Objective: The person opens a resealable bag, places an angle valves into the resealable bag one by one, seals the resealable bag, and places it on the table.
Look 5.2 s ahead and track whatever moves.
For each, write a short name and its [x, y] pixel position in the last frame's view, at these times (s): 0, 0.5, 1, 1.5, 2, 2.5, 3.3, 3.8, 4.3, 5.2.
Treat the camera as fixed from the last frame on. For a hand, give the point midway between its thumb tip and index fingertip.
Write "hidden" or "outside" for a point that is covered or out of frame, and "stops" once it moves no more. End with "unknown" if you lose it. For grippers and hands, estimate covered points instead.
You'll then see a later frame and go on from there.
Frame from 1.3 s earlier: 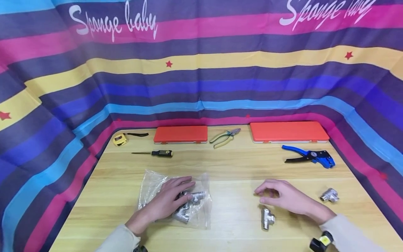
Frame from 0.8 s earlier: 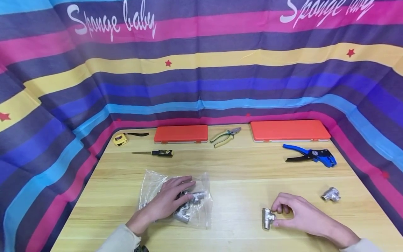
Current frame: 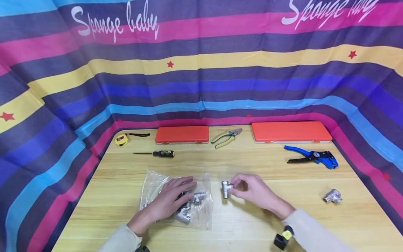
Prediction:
clear resealable plastic bag: [178, 200] [177, 201] [177, 201] [178, 200] [179, 200] [178, 201] [177, 201] [178, 201] [183, 201] [197, 191]
silver angle valve: [226, 189] [197, 190] [197, 190] [197, 190] [197, 190] [197, 190] hidden hidden hidden hidden
silver angle valve: [332, 197] [332, 197] [332, 197] [332, 197] [326, 195] [254, 187] [198, 192] [196, 193] [196, 193] hidden
left hand: [193, 191] [191, 190] [191, 191] [192, 191] [192, 190] [192, 191] [190, 189] [192, 189] [205, 176] [192, 159]
right hand: [229, 193] [200, 193] [240, 182] [333, 184] [334, 196] [261, 190] [200, 190] [203, 214] [204, 224] [232, 185]

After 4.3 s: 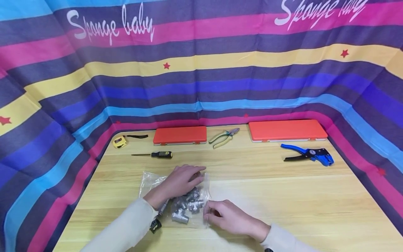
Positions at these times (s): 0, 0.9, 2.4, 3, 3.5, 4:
clear resealable plastic bag: [181, 201] [195, 191] [223, 174] [223, 173] [226, 174] [223, 180]
left hand: [203, 175] [189, 159] [196, 158] [194, 160] [197, 162] [200, 163]
right hand: [203, 223] [229, 183] [255, 152] [257, 151] [259, 152] [209, 158]

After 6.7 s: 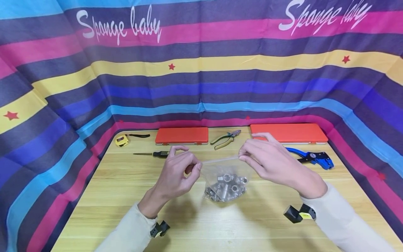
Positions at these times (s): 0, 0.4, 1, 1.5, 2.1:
clear resealable plastic bag: [224, 180] [226, 179] [228, 179] [229, 180] [237, 204]
left hand: [196, 168] [196, 168] [197, 168] [200, 168] [210, 172]
right hand: [241, 159] [255, 158] [264, 157] [264, 159] [253, 171]

